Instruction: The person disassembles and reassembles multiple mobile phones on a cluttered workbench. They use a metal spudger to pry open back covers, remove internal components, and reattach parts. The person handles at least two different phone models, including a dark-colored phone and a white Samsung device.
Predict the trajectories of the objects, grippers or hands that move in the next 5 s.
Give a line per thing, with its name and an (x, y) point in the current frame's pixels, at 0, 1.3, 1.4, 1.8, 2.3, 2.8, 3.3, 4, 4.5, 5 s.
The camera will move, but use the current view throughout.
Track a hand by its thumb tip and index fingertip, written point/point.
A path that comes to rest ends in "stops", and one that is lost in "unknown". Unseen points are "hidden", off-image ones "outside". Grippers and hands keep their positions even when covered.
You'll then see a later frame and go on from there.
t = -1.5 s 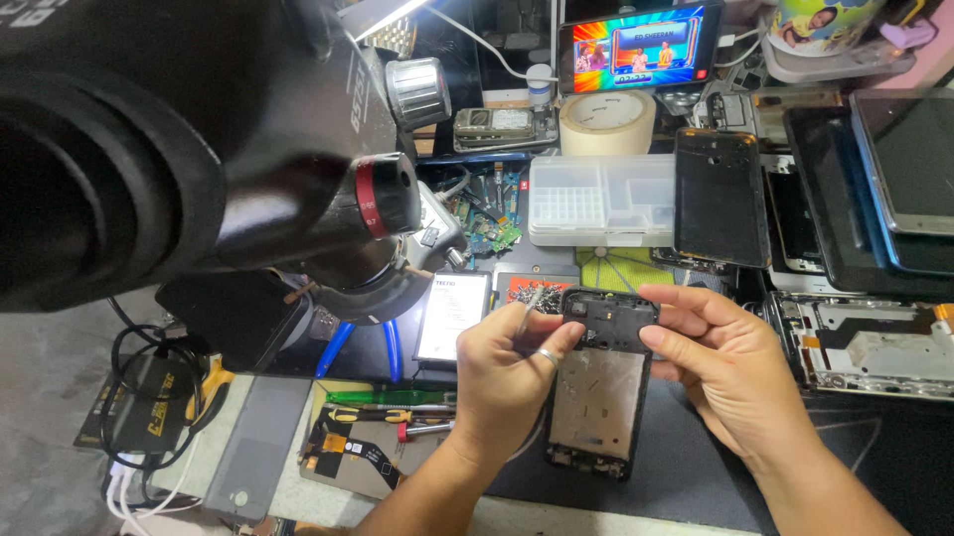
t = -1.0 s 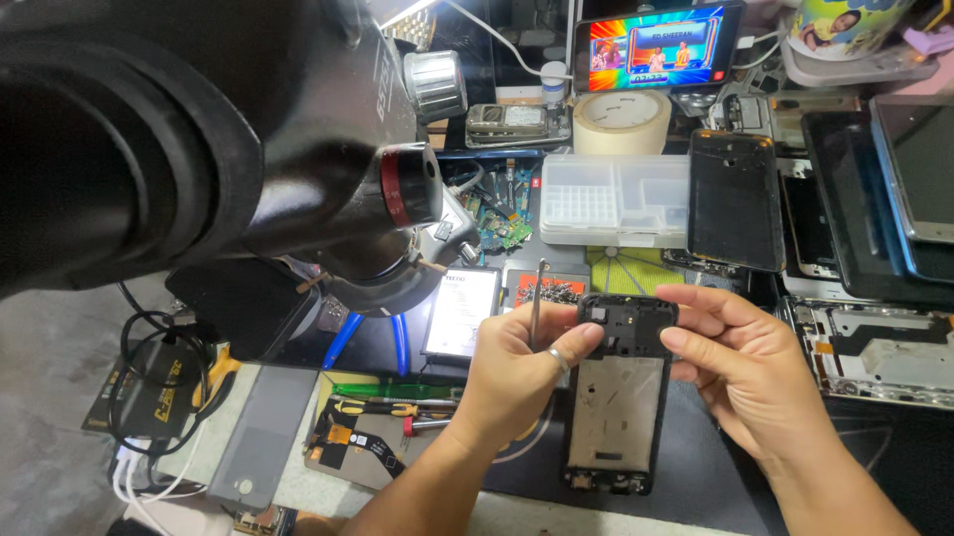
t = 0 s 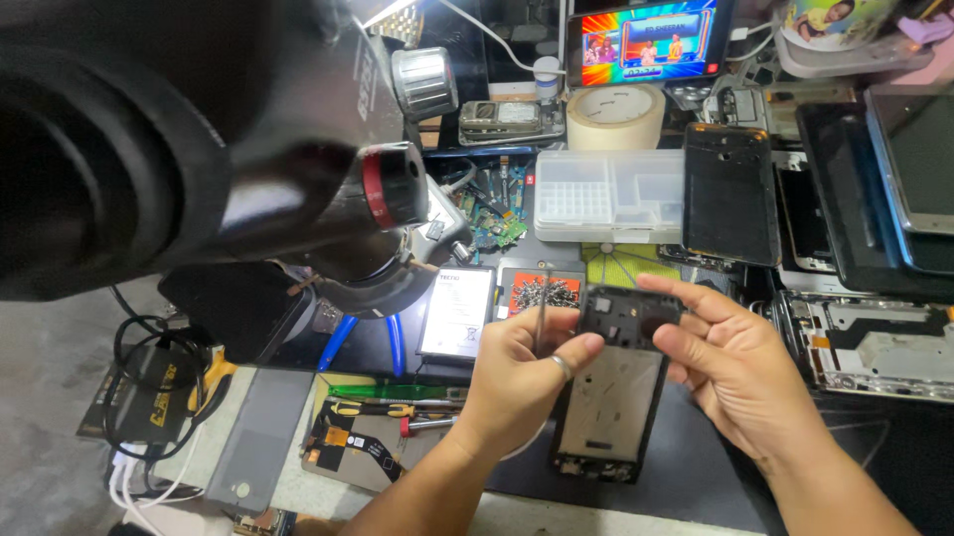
black phone midframe with silver plate: (614, 386) (634, 395) (641, 389) (656, 384) (842, 341) outside outside (927, 323) (822, 324) (767, 415)
metal spudger: (541, 308) (579, 328) (582, 323) (596, 322) (711, 316) (733, 417) stops
dark blue phone back cover: (729, 195) (729, 195) (729, 195) (729, 195) (729, 195) (729, 195) (730, 200) (711, 204) (726, 177) (824, 280)
left hand: (593, 343)/(595, 328) (609, 360)/(613, 355) (609, 361)/(615, 350) (626, 363)/(629, 347) (623, 353)/(634, 344) (674, 364)/(668, 359) (755, 138)/(742, 140) (735, 124)/(729, 123) (723, 81)/(739, 73) (847, 210)/(869, 183)
right hand: (654, 332)/(641, 280) (666, 325)/(654, 327) (667, 326)/(656, 333) (659, 329)/(650, 334) outside/(953, 276) outside outside outside (923, 240)/(914, 217) (867, 258)/(839, 241)

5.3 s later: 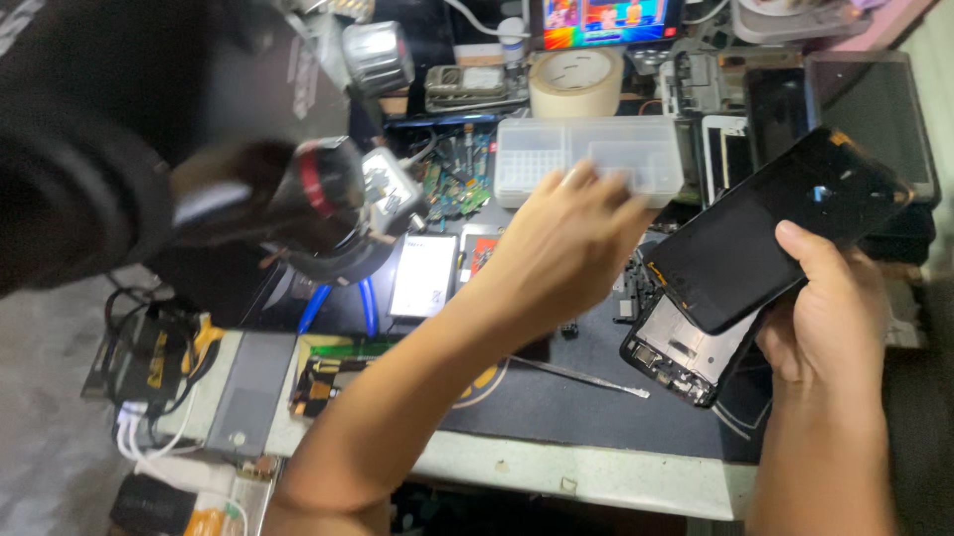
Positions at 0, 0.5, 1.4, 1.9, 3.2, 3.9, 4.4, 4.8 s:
black phone midframe with silver plate: (689, 350) (678, 322) (668, 331) (666, 340) (670, 309) (653, 314) stops
dark blue phone back cover: (775, 228) (805, 217) (758, 228) (749, 233) (797, 239) (788, 242) stops
small black speaker cover: (568, 328) (565, 278) (636, 366) (639, 375) (616, 318) (618, 333) (614, 321) (615, 319)
left hand: (629, 234)/(638, 212) (573, 324)/(564, 324) (608, 372)/(642, 355) (620, 383)/(647, 362) (627, 343)/(605, 285) (595, 309)/(598, 295) (622, 332)/(612, 291) (623, 333)/(616, 289)
right hand: (789, 228)/(788, 209) (812, 224)/(822, 197) (761, 238)/(772, 209) (751, 239)/(755, 212) (825, 251)/(828, 227) (824, 254)/(824, 229) (823, 256)/(824, 235) (825, 263)/(835, 240)

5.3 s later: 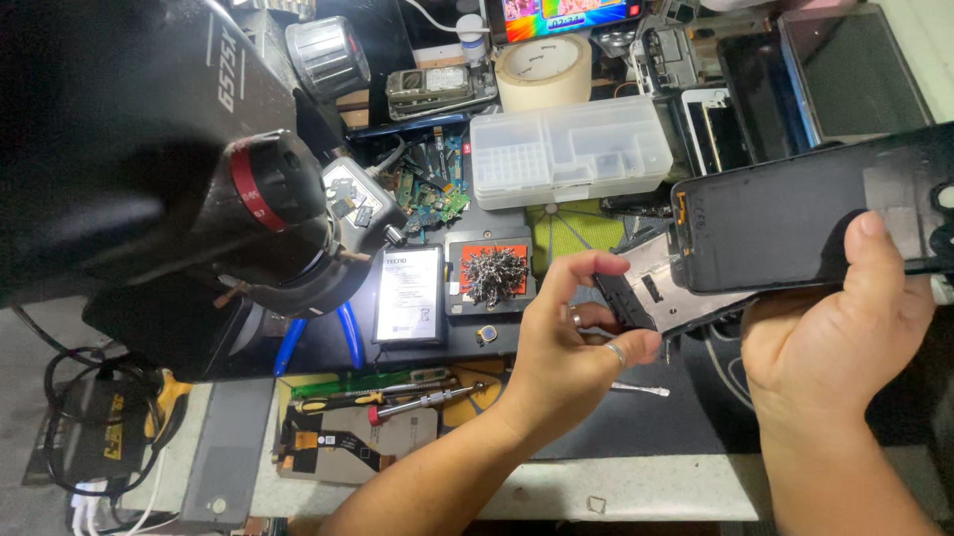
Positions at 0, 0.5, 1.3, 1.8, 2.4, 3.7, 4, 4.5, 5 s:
black phone midframe with silver plate: (674, 295) (666, 292) (661, 305) (668, 310) (676, 305) (632, 407) (635, 414) (644, 400) (657, 464)
dark blue phone back cover: (820, 211) (824, 212) (803, 219) (812, 220) (816, 215) (702, 264) (667, 276) (644, 271) (618, 338)
small black speaker cover: (626, 305) (625, 298) (621, 321) (627, 329) (628, 311) (617, 441) (626, 456) (627, 453) (653, 484)
left hand: (655, 341)/(623, 268) (623, 308)/(586, 255) (604, 282)/(610, 285) (610, 293)/(620, 296) (639, 324)/(622, 286) (612, 309)/(591, 275) (593, 307)/(578, 305) (581, 301)/(572, 284) (533, 262)/(540, 258)
right hand: (869, 221)/(862, 200) (869, 221)/(860, 201) (850, 227)/(849, 201) (866, 229)/(863, 206) (873, 221)/(865, 198) (708, 260)/(696, 243) (682, 269)/(658, 250) (685, 268)/(654, 246) (646, 305)/(621, 302)

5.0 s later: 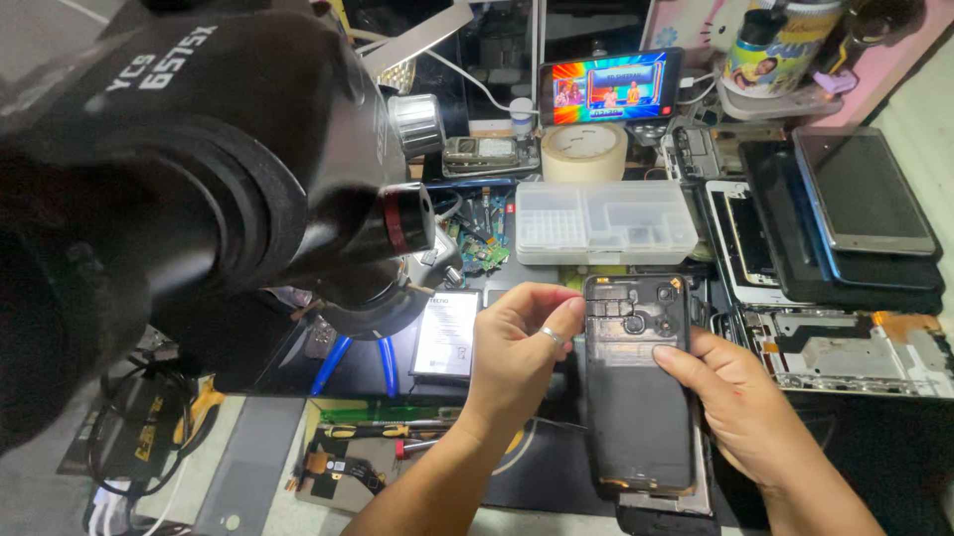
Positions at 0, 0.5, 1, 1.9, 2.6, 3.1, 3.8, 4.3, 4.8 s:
black phone midframe with silver plate: (671, 503) (686, 467) (707, 440) (672, 343) (674, 259) (708, 336) (687, 289) (675, 261) (682, 281)
dark blue phone back cover: (638, 383) (734, 335) (777, 306) (650, 275) (709, 310) (690, 291) (696, 306) (704, 298) (688, 300)
small black speaker cover: (666, 523) (681, 481) (701, 459) (603, 386) hidden hidden hidden hidden hidden
black SIM card tray: (608, 304) (574, 290) hidden hidden hidden hidden hidden hidden hidden
left hand: (577, 304)/(580, 302) (557, 298)/(547, 301) (605, 376)/(598, 376) (576, 308)/(571, 306) (659, 412)/(634, 360) (636, 376)/(615, 309) (642, 393)/(642, 332) (652, 383)/(630, 293) (586, 318)/(588, 288)
right hand: (665, 354)/(641, 350) (764, 312)/(752, 295) (823, 296)/(793, 267) (733, 311)/(718, 267) (749, 306)/(753, 275) (833, 264)/(763, 233) (806, 281)/(781, 239) (807, 285)/(793, 256) (784, 296)/(779, 272)

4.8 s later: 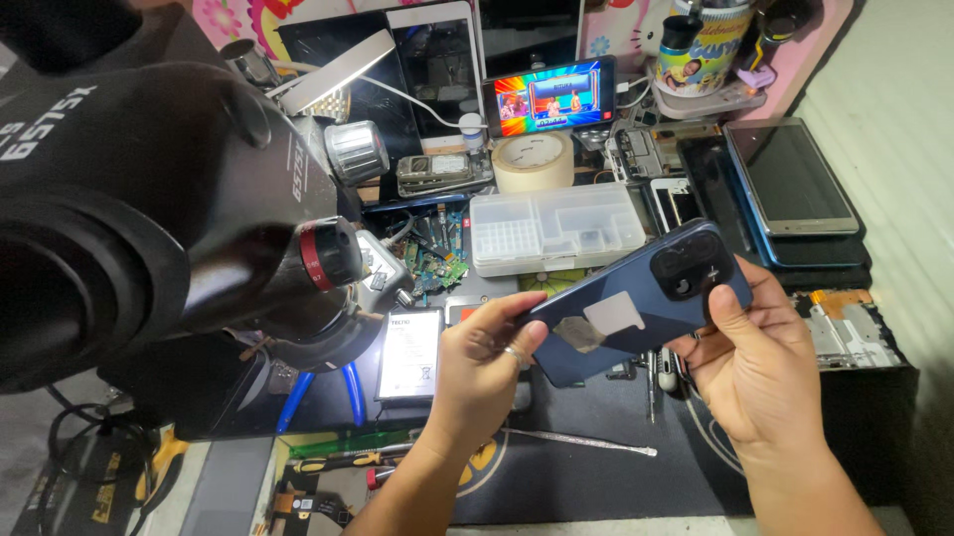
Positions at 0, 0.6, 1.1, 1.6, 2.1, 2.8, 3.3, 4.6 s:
black phone midframe with silver plate: (630, 285) (638, 316) (637, 317) (621, 317) (624, 333) (591, 336) (599, 339) (602, 330)
dark blue phone back cover: (638, 302) (639, 309) (637, 323) (628, 340) (632, 357) (599, 362) (608, 371) (607, 399)
left hand: (542, 329)/(543, 299) (532, 334)/(537, 309) (530, 335)/(534, 315) (531, 335)/(541, 319) (570, 372)/(565, 342) (560, 372)/(570, 353) (580, 382)/(585, 362) (574, 404)/(585, 378)
right hand: (727, 290)/(721, 268) (741, 311)/(713, 289) (742, 320)/(716, 315) (690, 356)/(697, 341) (686, 362)/(691, 357) (622, 384)/(632, 343) (627, 368)/(634, 353) (618, 415)/(635, 389)

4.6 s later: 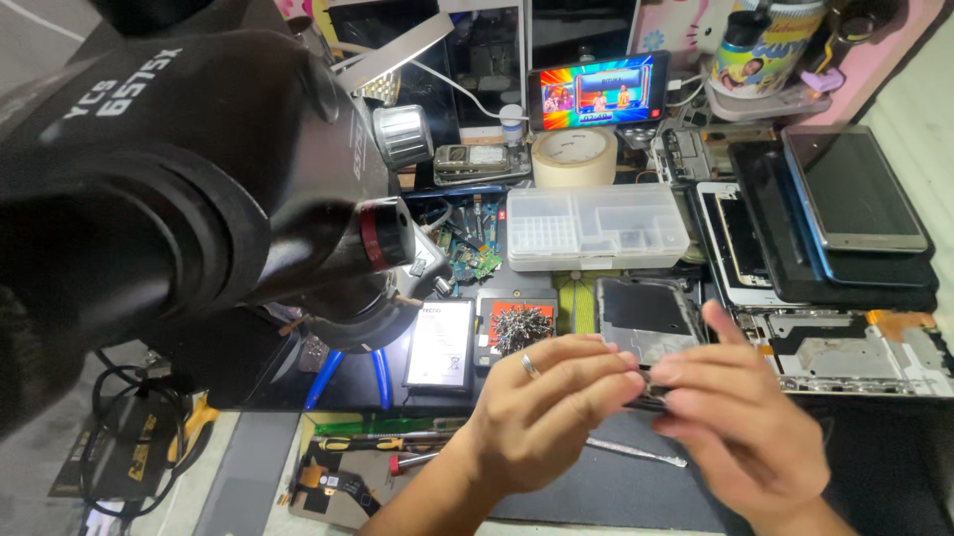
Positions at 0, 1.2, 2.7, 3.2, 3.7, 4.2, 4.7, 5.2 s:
black phone midframe with silver plate: (648, 328) (615, 346) (670, 337) (664, 351) (658, 414) (766, 369) (665, 362) (647, 368)
dark blue phone back cover: (650, 399) (651, 390) (659, 365) (650, 399) (652, 461) (741, 369) (659, 362) (641, 368)
left hand: (615, 402)/(630, 375) (605, 397)/(623, 363) (574, 365)/(606, 342) (591, 377)/(622, 360) (594, 413)/(618, 395) (622, 389)/(614, 385) (588, 360)/(596, 340) (565, 329)/(580, 301)
right hand: (658, 416)/(680, 391) (660, 401)/(678, 375) (687, 356)/(710, 340) (681, 373)/(679, 357) (682, 429)/(646, 342) (732, 328)/(704, 352) (668, 316)/(624, 318) (645, 334)/(622, 323)

